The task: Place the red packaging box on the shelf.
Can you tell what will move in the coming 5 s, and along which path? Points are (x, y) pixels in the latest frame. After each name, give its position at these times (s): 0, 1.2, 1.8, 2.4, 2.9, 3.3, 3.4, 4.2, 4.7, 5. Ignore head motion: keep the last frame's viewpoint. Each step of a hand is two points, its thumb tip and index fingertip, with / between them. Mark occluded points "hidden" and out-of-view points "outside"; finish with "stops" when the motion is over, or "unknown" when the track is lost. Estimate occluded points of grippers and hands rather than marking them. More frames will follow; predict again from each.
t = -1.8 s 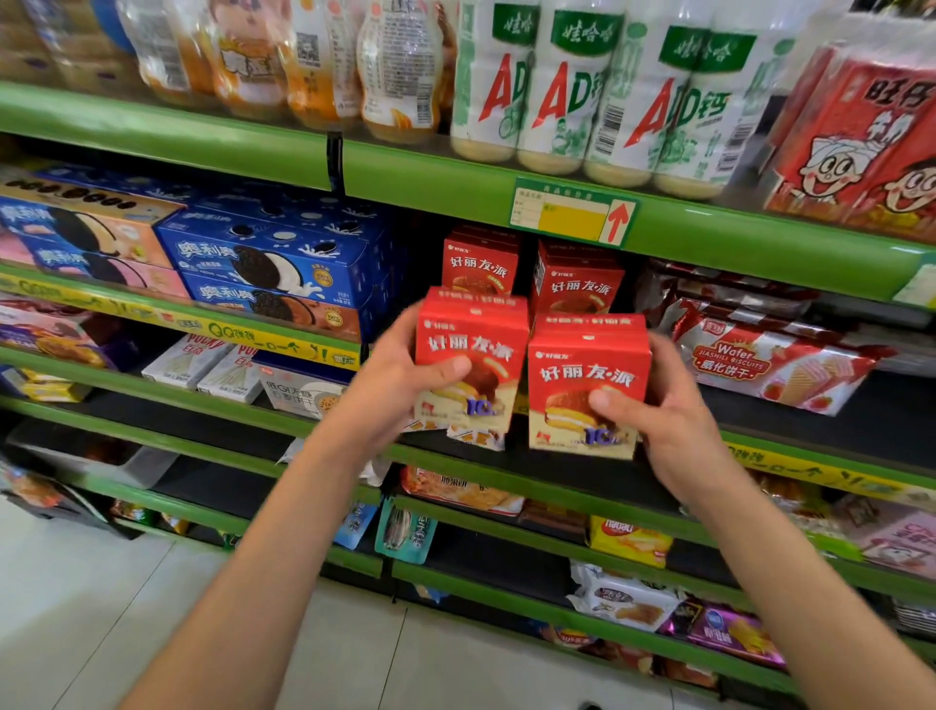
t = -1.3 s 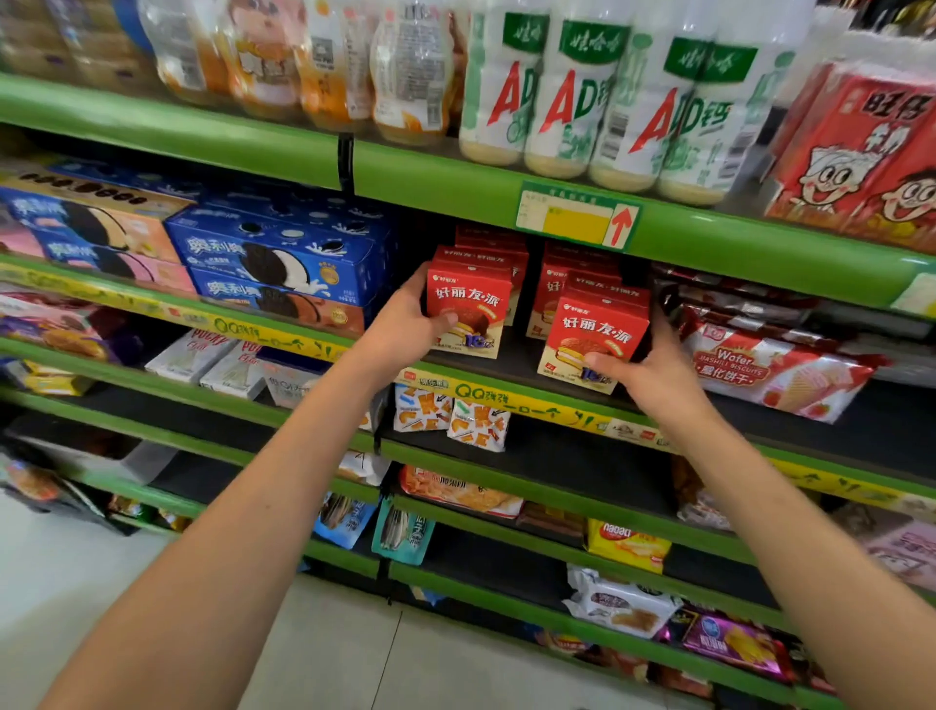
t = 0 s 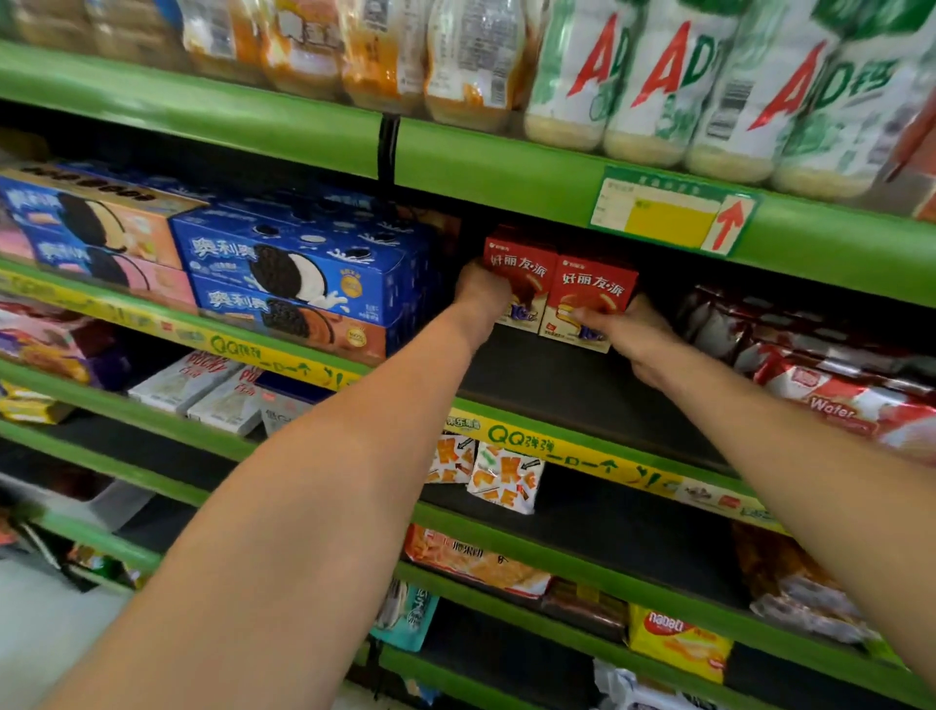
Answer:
red Choco Pie boxes: (518, 284) (484, 270) stops
red Choco Pie boxes: (588, 305) (557, 289) stops
left hand: (511, 295)/(504, 278) (518, 309)/(492, 267) (390, 393)/(401, 384) outside outside outside outside outside outside outside
right hand: (567, 311)/(591, 291) (537, 292)/(562, 289) (491, 387)/(488, 339) outside outside outside outside outside outside outside

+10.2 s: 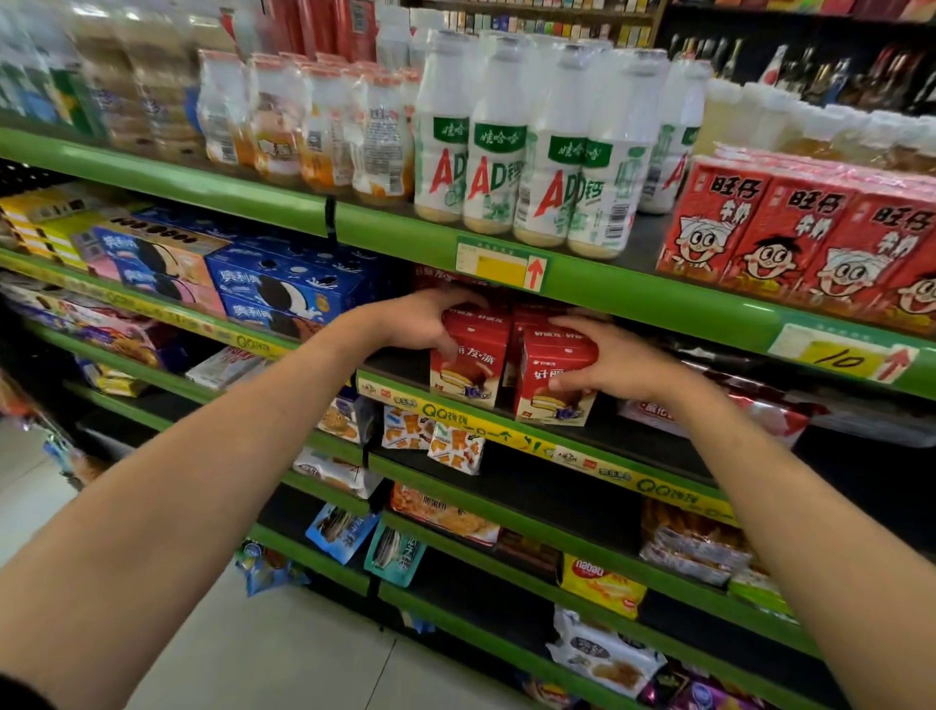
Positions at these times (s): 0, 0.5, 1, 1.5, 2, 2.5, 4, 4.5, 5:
red Choco Pie box: (471, 356) (462, 343) (397, 414) (419, 411) (429, 405) (421, 400) (396, 403) stops
red Choco Pie box: (556, 378) (575, 377) (559, 446) (555, 429) (552, 429) (556, 432) (607, 427) (606, 429) (600, 451)
left hand: (455, 360)/(483, 304) (465, 356)/(460, 304) (401, 376)/(394, 358) (418, 351)/(419, 357) (430, 347)/(430, 354) (422, 342)/(424, 354) (395, 348)/(395, 357) stops
right hand: (548, 387)/(549, 317) (563, 408)/(600, 319) (560, 434)/(590, 389) (566, 407)/(585, 386) (563, 401)/(581, 385) (564, 405)/(579, 388) (634, 414)/(612, 410) (634, 413)/(615, 409) (630, 436)/(619, 427)

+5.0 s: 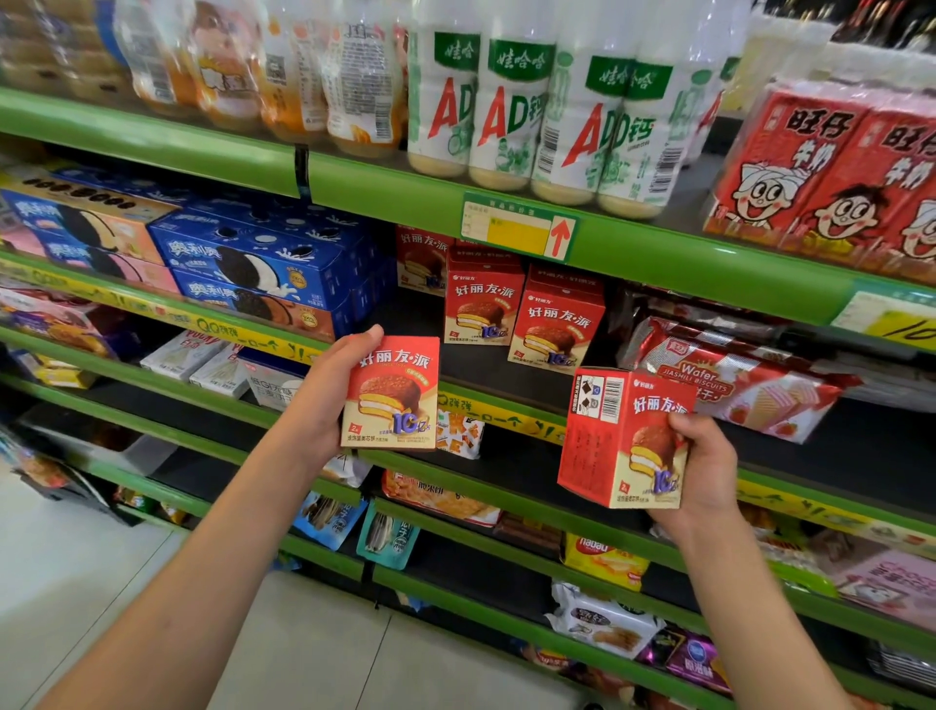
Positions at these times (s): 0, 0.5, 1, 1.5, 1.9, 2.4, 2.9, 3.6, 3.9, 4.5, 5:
red Choco Pie box: (392, 391) (391, 391) (387, 394) (390, 393) (419, 411) (450, 432) (452, 429) (461, 345) (480, 319) (476, 330) (445, 328)
red Choco Pie box: (626, 438) (625, 439) (616, 441) (614, 438) (593, 435) (583, 448) (587, 449) (578, 359) (574, 347) (567, 354) (530, 346)
red Choco Pie box: (556, 322) (556, 322) (556, 322) (556, 322) (556, 322) (556, 322) (556, 322) (556, 322) (558, 313) (563, 298) (516, 293)
left hand: (389, 331)/(388, 345) (391, 331)/(388, 345) (390, 332)/(386, 349) (393, 333)/(390, 348) (419, 342)/(413, 352) (450, 358)/(447, 369) (452, 354)/(451, 365) (450, 293)/(445, 272) (470, 290)/(473, 261) (490, 331)/(504, 259) (459, 320)/(475, 258)
right hand: (658, 419)/(649, 411) (664, 428)/(641, 411) (646, 423)/(623, 399) (638, 420)/(633, 396) (613, 409)/(621, 382) (604, 420)/(613, 390) (608, 420)/(616, 393) (603, 353)/(627, 303) (579, 359)/(608, 287) (565, 370)/(584, 278) (526, 357)/(537, 274)

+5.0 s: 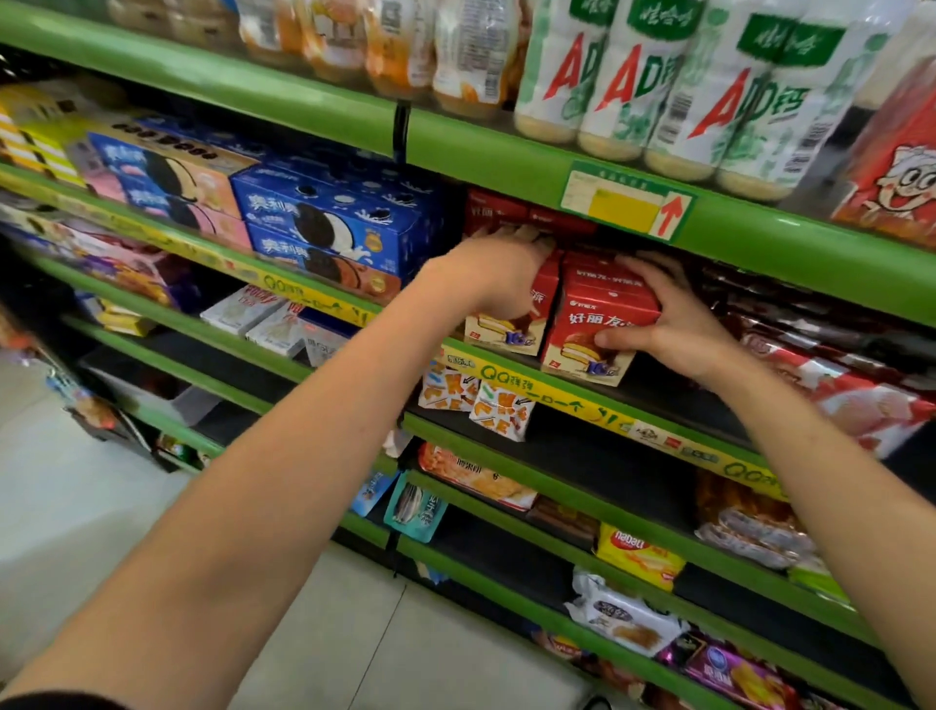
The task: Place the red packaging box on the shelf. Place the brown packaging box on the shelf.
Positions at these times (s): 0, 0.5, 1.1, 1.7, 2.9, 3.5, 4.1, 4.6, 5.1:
red Choco Pie box: (515, 305) (481, 289) (489, 268) (459, 255) (457, 261) (447, 267) stops
red Choco Pie box: (598, 331) (556, 300) (540, 291) (539, 290) (527, 287) (507, 290) stops
red Choco Pie box: (597, 274) (558, 245) (546, 241) stops
left hand: (530, 298)/(551, 236) (478, 262)/(503, 220) (477, 251)/(477, 217) (487, 283)/(465, 278) (471, 298)/(472, 296) (286, 538)/(295, 540) outside outside outside
right hand: (595, 342)/(614, 258) (546, 308)/(583, 236) (519, 301)/(579, 225) (514, 297)/(552, 264) (518, 302)/(562, 269) (341, 481)/(342, 484) outside outside outside

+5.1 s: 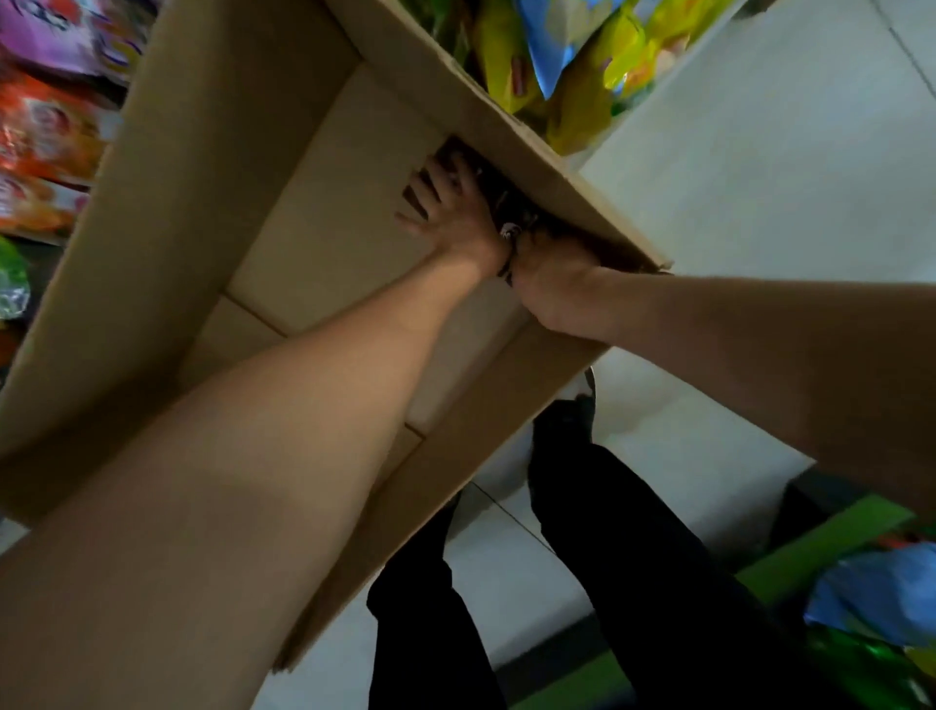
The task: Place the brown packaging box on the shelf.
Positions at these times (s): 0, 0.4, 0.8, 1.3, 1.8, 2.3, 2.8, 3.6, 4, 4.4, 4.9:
brown Q cake boxes: (471, 198) (470, 201) (396, 298) hidden hidden hidden hidden hidden hidden hidden hidden
brown Q cake box: (553, 242) (543, 256) (501, 334) hidden hidden hidden hidden hidden hidden hidden hidden
left hand: (484, 203)/(449, 152) (499, 261)/(467, 151) (383, 324)/(369, 185) unknown
right hand: (537, 277)/(518, 245) (540, 281)/(518, 248) (520, 370)/(487, 284) unknown

